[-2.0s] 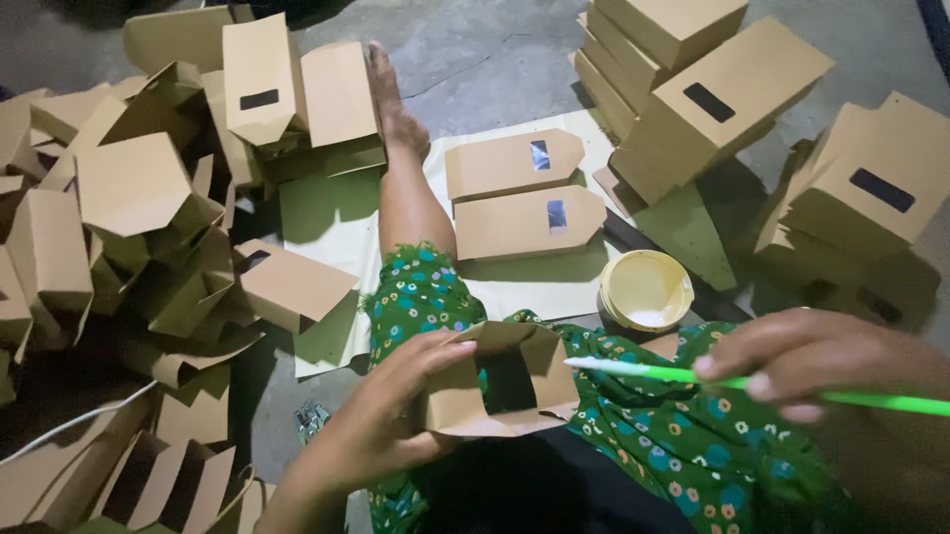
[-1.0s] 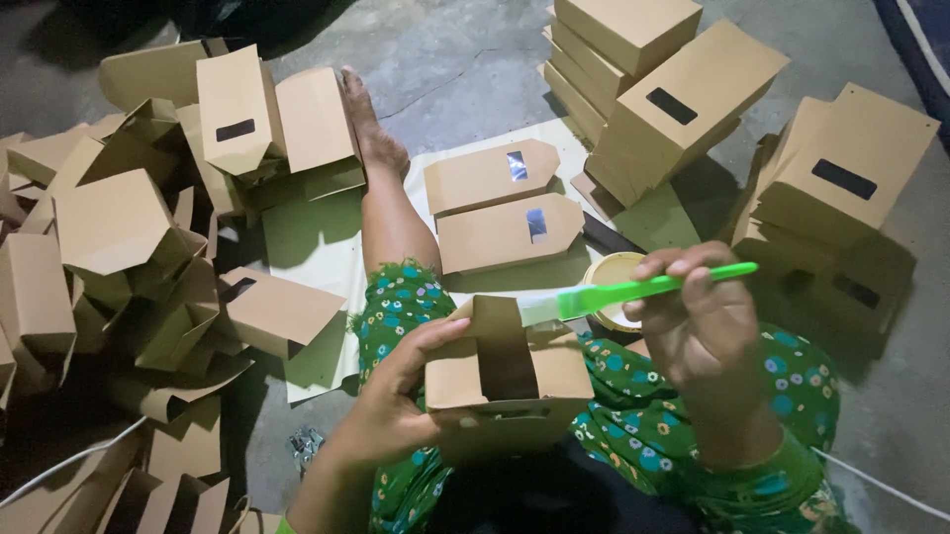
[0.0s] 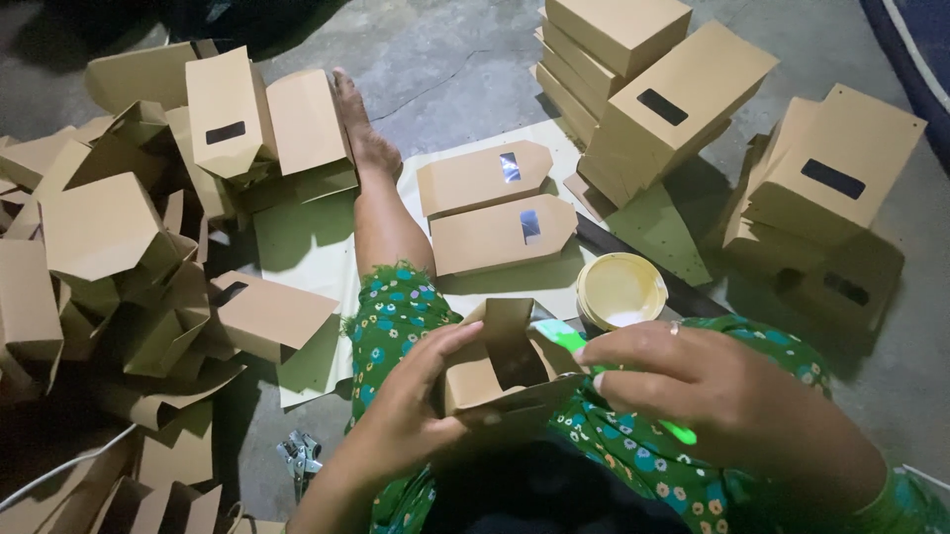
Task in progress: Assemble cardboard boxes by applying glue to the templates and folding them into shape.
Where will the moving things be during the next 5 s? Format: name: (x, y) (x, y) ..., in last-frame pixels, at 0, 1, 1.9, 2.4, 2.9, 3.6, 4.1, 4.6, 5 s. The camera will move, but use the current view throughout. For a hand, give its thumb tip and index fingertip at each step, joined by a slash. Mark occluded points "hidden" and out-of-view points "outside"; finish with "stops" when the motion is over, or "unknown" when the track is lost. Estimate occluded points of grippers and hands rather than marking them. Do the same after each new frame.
green glue brush: (616, 381) (627, 398) (596, 367) (679, 287) (626, 351) (677, 354) (685, 358) (611, 420) (653, 330)
brown cardboard box with window: (508, 378) (501, 386) (535, 389) (538, 399) (534, 395) (520, 395) (508, 398) (473, 396) (464, 344)
left hand: (494, 421)/(484, 327) (480, 412)/(475, 324) (540, 407)/(529, 353) (543, 408)/(552, 337) (539, 393)/(539, 332) (518, 400)/(519, 333) (498, 413)/(501, 337) (447, 418)/(452, 338) (454, 338)/(451, 280)
right hand: (632, 403)/(599, 381) (631, 438)/(626, 409) (605, 404)/(594, 372) (700, 271)/(682, 283) (639, 370)/(630, 360) (700, 365)/(683, 352) (702, 385)/(686, 355) (618, 447)/(596, 423) (645, 354)/(641, 347)

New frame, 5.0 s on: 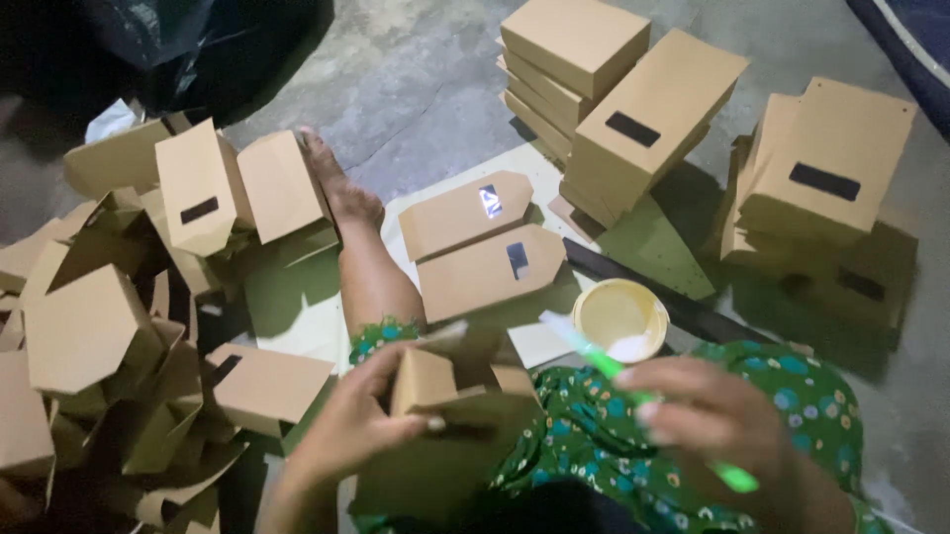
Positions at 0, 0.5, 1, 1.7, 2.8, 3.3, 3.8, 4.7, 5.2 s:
green glue brush: (647, 399) (609, 310) (621, 292) stops
brown cardboard box with window: (453, 423) (416, 180) (384, 159) (375, 144) (350, 143) (373, 142) (361, 156) (481, 226) (487, 206)
brown cardboard box with window: (466, 214) (466, 214) (466, 214) (466, 214) (460, 233) (460, 233) (459, 248) (472, 237) (472, 237)
left hand: (440, 421)/(433, 351) (411, 199)/(391, 152) (398, 180)/(359, 133) (407, 157)/(374, 113) (377, 159)/(346, 113) (410, 155)/(382, 105) (404, 164)/(375, 122) (521, 222)/(497, 185) (500, 204)/(494, 195)
right hand: (644, 421)/(638, 415) (611, 358)/(584, 341) (545, 320)/(547, 280) (500, 292)/(491, 284) (468, 230)/(457, 198) (451, 226)/(449, 196) (444, 237)/(457, 233) (499, 353)/(492, 343) (486, 331)/(492, 312)

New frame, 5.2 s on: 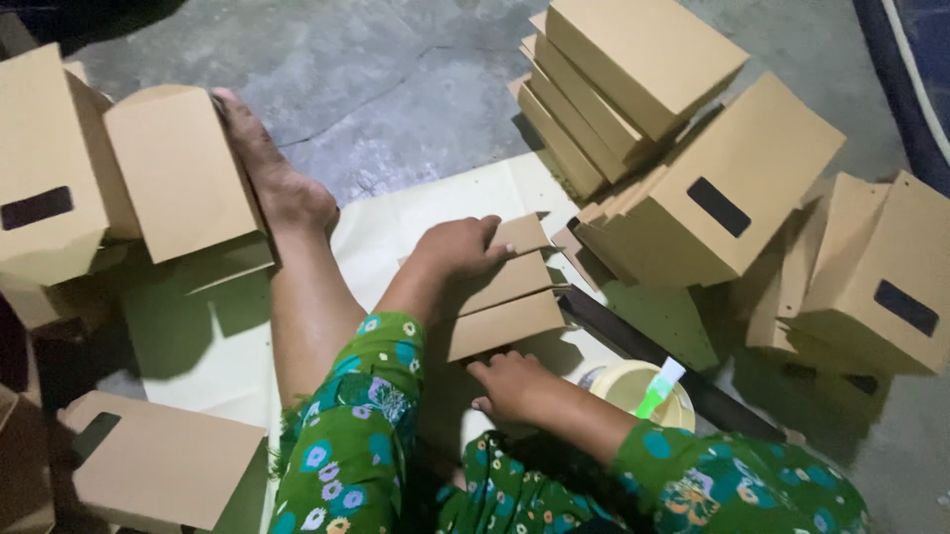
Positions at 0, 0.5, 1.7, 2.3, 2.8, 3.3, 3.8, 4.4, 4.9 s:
green glue brush: (655, 395) (626, 423) (687, 395) (704, 400) (725, 426) (722, 429) outside outside outside
brown cardboard box with window: (490, 246) (472, 244) (469, 253) stops
brown cardboard box with window: (160, 460) (160, 460) outside outside outside outside outside outside outside
left hand: (508, 246)/(494, 224) (441, 283)/(430, 228) outside outside outside/(429, 503) outside outside outside outside
right hand: (472, 401)/(475, 368) (648, 411)/(625, 398) (671, 410)/(668, 398) (692, 405)/(693, 400) (763, 407)/(745, 411) (759, 410)/(740, 422) outside outside outside

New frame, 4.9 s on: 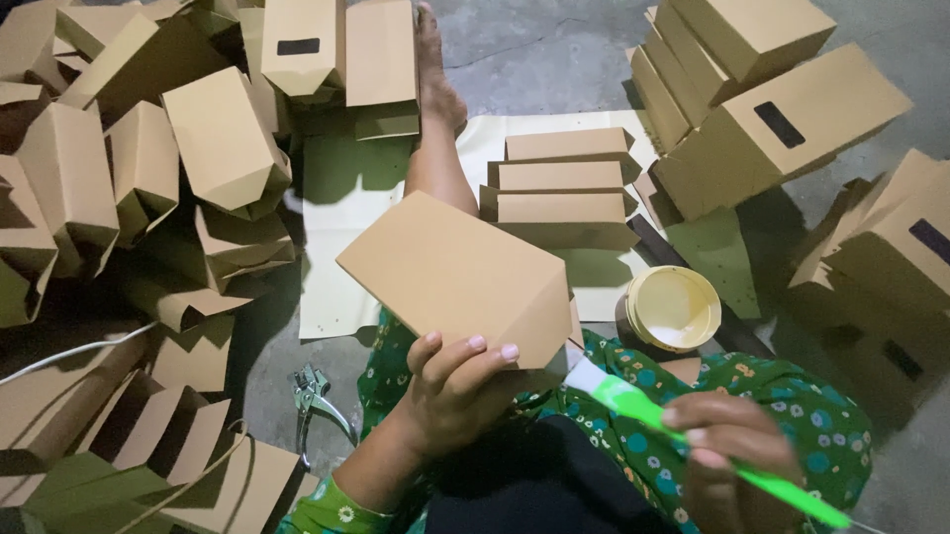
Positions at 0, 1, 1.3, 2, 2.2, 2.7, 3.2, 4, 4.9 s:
green glue brush: (705, 445) (683, 380) (665, 375) (695, 356) (712, 350) (675, 351) (624, 369) (647, 373) (619, 390)
brown cardboard box with window: (460, 279) (458, 299) (452, 302) (456, 307) (450, 305) (453, 315) (452, 293) (460, 286) (473, 296)
left hand: (530, 375)/(525, 366) (525, 402)/(514, 406) (505, 411)/(506, 412) (516, 406)/(496, 405) (518, 404)/(506, 402) (486, 396)/(485, 391) (486, 378)/(492, 367) (511, 388)/(509, 376) (504, 367)/(522, 351)
right hand: (707, 454)/(689, 450) (671, 379)/(661, 374) (644, 380)/(632, 375) (727, 351)/(708, 358) (733, 347)/(718, 348) (672, 344)/(660, 352) (620, 372)/(614, 368) (630, 369)/(621, 373) (612, 391)/(604, 389)

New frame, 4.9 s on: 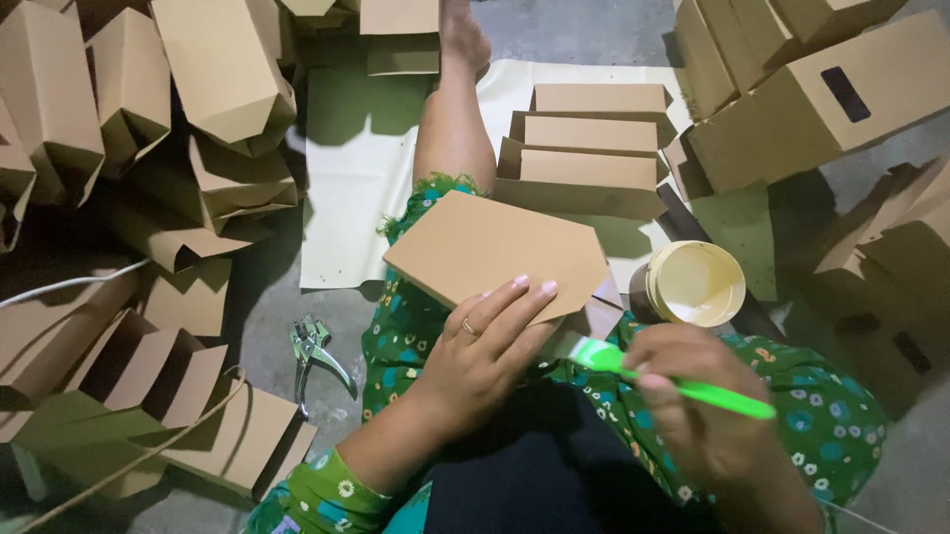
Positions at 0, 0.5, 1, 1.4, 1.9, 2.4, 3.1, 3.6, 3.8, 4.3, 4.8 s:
green glue brush: (659, 378) (653, 371) (701, 361) (757, 361) (745, 385) (763, 350) outside (894, 369) (932, 325) (779, 293) (731, 385)
brown cardboard box with window: (500, 263) (513, 259) (508, 256) (506, 258) (501, 253) (509, 257) (644, 365) (634, 371) (638, 369) (612, 357) (605, 348)
left hand: (529, 341)/(549, 325) (560, 351)/(579, 334) (538, 342)/(564, 322) (540, 340)/(565, 321) (562, 347)/(574, 330) (567, 376)/(572, 364) (586, 399)/(628, 311) (571, 399)/(615, 321) (582, 394)/(613, 311) (562, 383)/(584, 299) (560, 381)/(592, 300)
right hand: (653, 379)/(641, 375) (634, 370)/(619, 367) (678, 365)/(657, 354) (773, 366)/(756, 360) (725, 402)/(703, 391) (732, 343)/(710, 341) outside (882, 382)/(861, 365) outside (823, 289)/(828, 283) (725, 416)/(721, 387)

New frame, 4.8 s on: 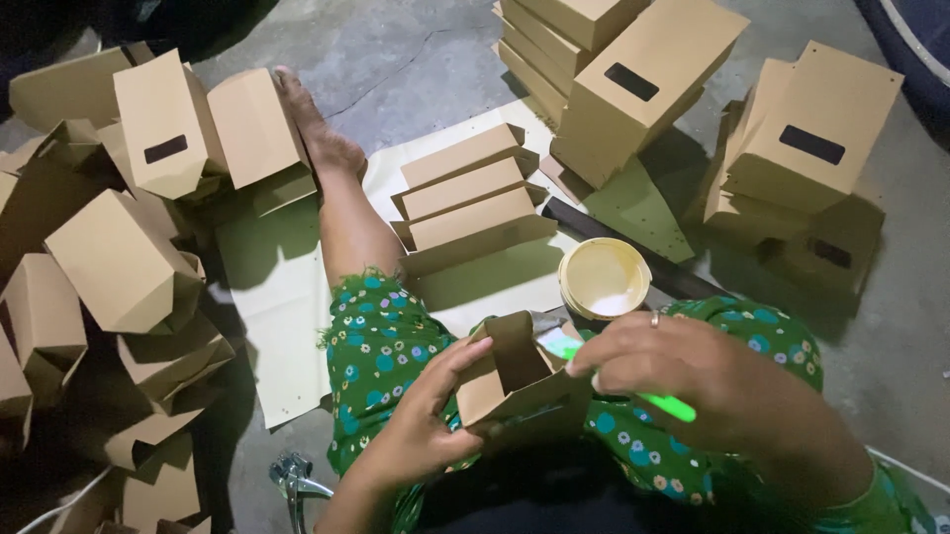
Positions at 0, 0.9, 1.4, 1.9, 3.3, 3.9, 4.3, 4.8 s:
green glue brush: (616, 375) (643, 383) (593, 342) (679, 292) (614, 274) (621, 292) (705, 239) (650, 255)
brown cardboard box with window: (520, 380) (520, 384) (544, 374) (518, 395) (497, 399) (486, 377) (448, 173) (446, 124)
left hand: (494, 427)/(491, 342) (490, 427)/(485, 345) (532, 402)/(524, 328) (519, 395)/(525, 334) (496, 386)/(506, 323) (503, 353)/(509, 304) (470, 182)/(451, 167) (489, 114)/(472, 73)
right hand: (634, 401)/(595, 386) (668, 397)/(641, 391) (600, 355)/(586, 351) (685, 289)/(672, 283) (650, 259)/(648, 248) (638, 284)/(634, 278) (710, 238)/(715, 227) (653, 261)/(650, 251)

